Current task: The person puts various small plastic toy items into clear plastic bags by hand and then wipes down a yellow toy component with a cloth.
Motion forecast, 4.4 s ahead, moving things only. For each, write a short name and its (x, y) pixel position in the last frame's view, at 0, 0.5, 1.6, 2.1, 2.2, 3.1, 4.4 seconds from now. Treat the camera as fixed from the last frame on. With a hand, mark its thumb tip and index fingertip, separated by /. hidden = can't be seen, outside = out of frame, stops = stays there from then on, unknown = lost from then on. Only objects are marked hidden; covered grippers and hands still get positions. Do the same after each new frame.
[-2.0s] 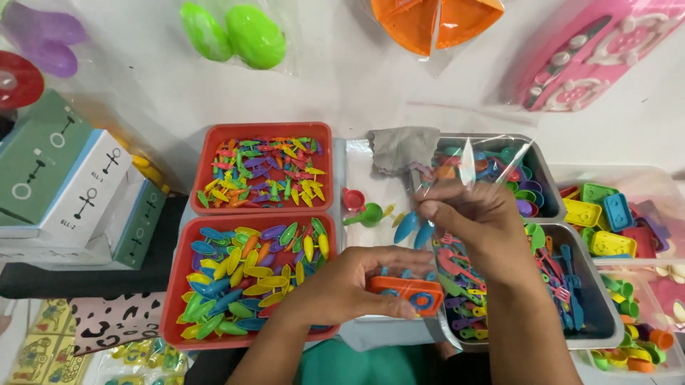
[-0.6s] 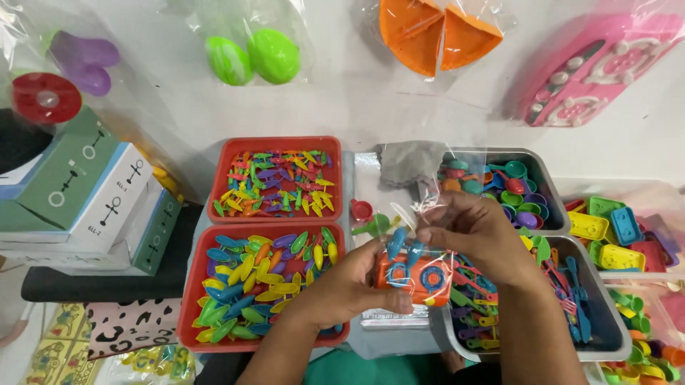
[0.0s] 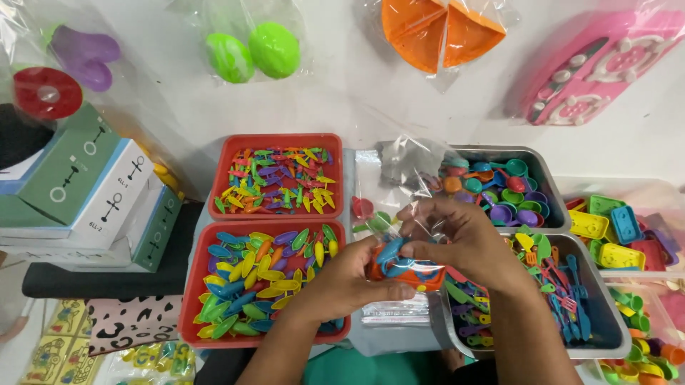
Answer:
clear zip plastic bag: (401, 203) (393, 194) (377, 247) (367, 249) (369, 250) (404, 250) (443, 202)
orange toy stove: (409, 274) (399, 250) (375, 293) (367, 295) (366, 297) (387, 286) (391, 264)
pair of blue toy fish: (394, 258) (388, 252) (366, 301) (359, 303) (357, 306) (372, 297) hidden
pair of small yellow toy corn pieces: hidden hidden (407, 226) (414, 215) (430, 199) (450, 219) (440, 238)
left hand: (405, 292)/(405, 262) (398, 275)/(395, 247) (369, 225)/(382, 212) (364, 220)/(382, 211) (363, 222)/(381, 212) (398, 246)/(406, 228) (415, 308)/(409, 201)
right hand: (408, 255)/(402, 219) (411, 245)/(406, 215) (418, 234)/(421, 224) (422, 219)/(424, 210) (443, 206)/(435, 194) (464, 239)/(472, 219) (426, 260)/(418, 242)

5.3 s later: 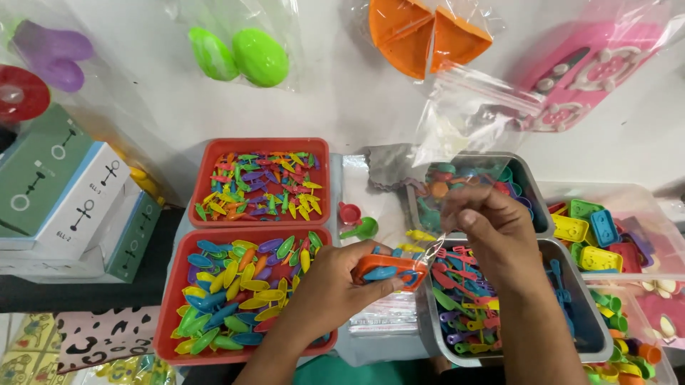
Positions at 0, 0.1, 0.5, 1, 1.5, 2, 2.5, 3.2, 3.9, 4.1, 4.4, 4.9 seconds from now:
clear zip plastic bag: (449, 176) (451, 183) (430, 216) (420, 224) (414, 228) (416, 233) (412, 222) (409, 225) (396, 238) (378, 249) (373, 245) (371, 256)
orange toy stove: (391, 271) (391, 271) (392, 273) (392, 272) (389, 275) (393, 275) (390, 273) (391, 270) (389, 275) (388, 301) (375, 306) (374, 310)
pair of blue toy fish: (379, 274) (380, 274) (380, 274) (380, 273) (379, 275) (382, 274) (380, 270) (380, 271) (376, 302) (374, 311) (365, 317) (366, 321)
pair of small yellow toy corn pieces: (416, 242) (416, 243) (417, 250) (405, 251) (417, 253) (410, 258) (413, 264) (415, 269) (406, 282) (404, 305) (389, 305) (389, 306)
left hand: (397, 286)/(386, 267) (394, 288)/(389, 263) (397, 292)/(392, 268) (399, 287)/(381, 278) (398, 290)/(380, 281) (400, 289)/(382, 280) (400, 286)/(384, 275) (401, 288)/(393, 262) (397, 278)/(385, 218) (370, 244)/(372, 209) (360, 236)/(370, 227) (359, 233)/(364, 209)
right hand: (464, 218)/(452, 198) (441, 242)/(434, 210) (428, 251)/(419, 237) (424, 243)/(423, 224) (428, 244)/(429, 223) (416, 252)/(425, 239) (421, 239)/(419, 232) (426, 241)/(421, 213) (420, 246)/(408, 239) (408, 268)/(397, 268) (409, 266)/(386, 257) (345, 216)/(334, 201)

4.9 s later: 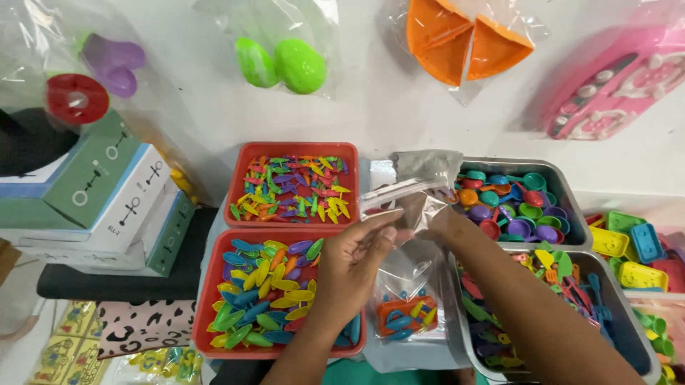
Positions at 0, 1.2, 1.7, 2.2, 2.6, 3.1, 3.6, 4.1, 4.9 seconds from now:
clear zip plastic bag: (405, 262) (416, 270) (415, 276) (410, 266) (416, 252) (487, 234) (482, 227) (468, 217) (453, 209)
orange toy stove: (407, 317) (408, 314) (410, 312) (409, 314) (412, 312) (453, 319) (447, 316) (438, 302) (425, 278)
pair of blue toy fish: (398, 327) (402, 326) (400, 323) (400, 325) (401, 322) (428, 327) (423, 324) (416, 310) (404, 288)
pair of small yellow toy corn pieces: (423, 313) (424, 312) (423, 308) (424, 314) (427, 315) (466, 329) (462, 322) (453, 306) (437, 283)
small red toy pot: hidden (431, 233) (420, 250) (401, 236) (423, 249) (483, 230) (473, 219) (442, 257) (417, 242)
left hand: (393, 238)/(398, 215) (412, 258)/(411, 232) (437, 273)/(433, 239) (398, 240)/(406, 210) (412, 264)/(394, 195) (450, 313)/(462, 286) (444, 305)/(453, 278) (438, 286)/(442, 267) (417, 249)/(427, 249)
right hand: (375, 221)/(364, 205) (451, 242)/(463, 231) (443, 261)/(446, 247) (409, 270)/(405, 234) (417, 272)/(410, 242) (479, 246)/(472, 202) (516, 207)/(493, 176) (469, 246)/(467, 175) (438, 256)/(433, 228)

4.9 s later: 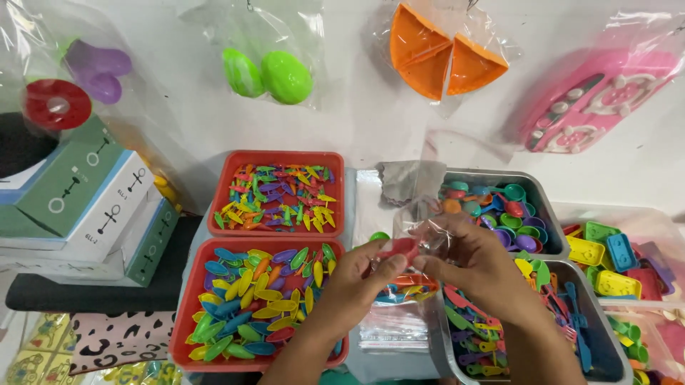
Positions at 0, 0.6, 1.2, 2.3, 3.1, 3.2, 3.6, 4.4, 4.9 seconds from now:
clear zip plastic bag: (433, 219) (409, 222) (406, 205) (452, 226) (422, 234) (411, 223) (420, 211) (423, 271) (441, 203)
orange toy stove: (408, 287) (401, 278) (394, 277) (399, 272) (387, 272) (393, 267) (397, 267) (400, 274) (402, 278)
pair of blue toy fish: (387, 297) (384, 288) (381, 287) (391, 280) (380, 278) (379, 277) (381, 277) (383, 281) (385, 284)
pair of small yellow toy corn pieces: (418, 292) (408, 283) (408, 281) (410, 273) (403, 271) (402, 271) (403, 272) (409, 277) (414, 281)
left hand: (399, 258)/(410, 258) (388, 263)/(395, 246) (378, 243)/(387, 230) (395, 261)/(399, 241) (382, 257)/(387, 236) (379, 250)/(385, 251) (384, 250)/(387, 231) (400, 265)/(391, 239) (383, 247)/(389, 221)
right hand: (420, 266)/(415, 238) (415, 251)/(409, 221) (399, 267)/(397, 230) (416, 258)/(409, 227) (409, 254)/(403, 226) (409, 250)/(405, 228) (413, 240)/(412, 225) (418, 247)/(415, 202) (429, 241)/(416, 220)

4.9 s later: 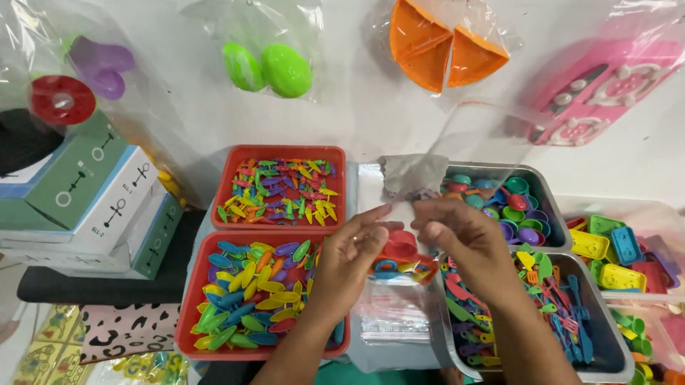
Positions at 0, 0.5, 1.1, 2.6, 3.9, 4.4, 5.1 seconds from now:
clear zip plastic bag: (444, 192) (384, 223) (349, 182) (495, 252) (467, 250) (414, 188) (407, 187)
orange toy stove: (404, 267) (394, 261) (371, 254) (415, 286) (416, 307) (415, 273) (400, 272)
pair of blue toy fish: (386, 274) (374, 272) (351, 268) hidden hidden (396, 280) (386, 278)
pair of small yellow toy corn pieces: (415, 271) (396, 263) (374, 255) hidden (415, 313) (418, 275) (411, 272)
small red toy pot: (399, 245) (369, 232) (344, 230) (410, 276) (412, 280) (394, 245) (392, 258)
small green toy pan: hidden hidden hidden (566, 221) (456, 271) (428, 248) (422, 254)
left hand: (385, 237)/(391, 210) (394, 245)/(387, 221) (370, 238)/(362, 213) (427, 294)/(419, 269) (427, 297)/(422, 281) (410, 258)/(410, 239) (387, 240)/(398, 229)
right hand: (431, 230)/(419, 210) (462, 210)/(440, 185) (374, 243)/(367, 224) (590, 246)/(595, 227) (540, 262)/(532, 208) (459, 244)/(466, 178) (440, 238)/(434, 229)

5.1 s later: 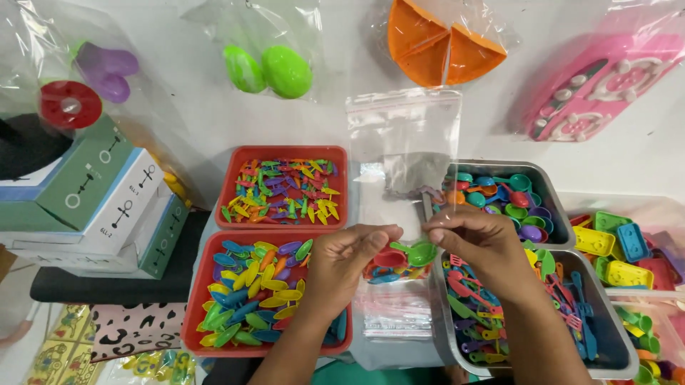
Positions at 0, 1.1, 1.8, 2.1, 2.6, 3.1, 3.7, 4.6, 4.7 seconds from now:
clear zip plastic bag: (402, 187) (402, 231) (407, 239) (423, 247) (447, 257) (416, 211) (410, 215) (390, 237) (387, 242)
orange toy stove: (397, 272) (398, 249) (413, 256) (429, 264) (452, 279) (412, 246) (405, 251) (397, 267) (395, 268)
pair of blue toy fish: (383, 278) (386, 254) (400, 261) (421, 271) (429, 280) (400, 264) (396, 267) (388, 280) (384, 278)
pair of small yellow toy corn pieces: (408, 272) hidden hidden hidden (459, 281) (426, 244) (416, 247) (407, 265) (406, 265)
small red toy pot: (389, 258) (384, 238) (396, 244) (414, 251) (421, 249) (390, 216) (391, 219) (376, 226) (374, 229)
small green toy pan: (418, 253) (421, 242) (432, 248) (450, 253) (464, 257) (429, 212) (426, 219) (409, 225) (405, 227)
left hand: (382, 239)/(394, 229) (371, 223)/(369, 216) (371, 222)/(374, 218) (377, 235)/(376, 230) (437, 302)/(425, 226) (409, 258)/(396, 226) (404, 258)/(396, 232) (305, 233)/(378, 223) (310, 233)/(376, 223)
right hand: (436, 237)/(430, 228) (441, 233)/(449, 217) (443, 233)/(450, 222) (462, 239)/(474, 225) (488, 228)/(507, 217) (434, 276)/(420, 229) (423, 258)/(419, 234) (407, 254)/(437, 185) (411, 248)/(473, 180)

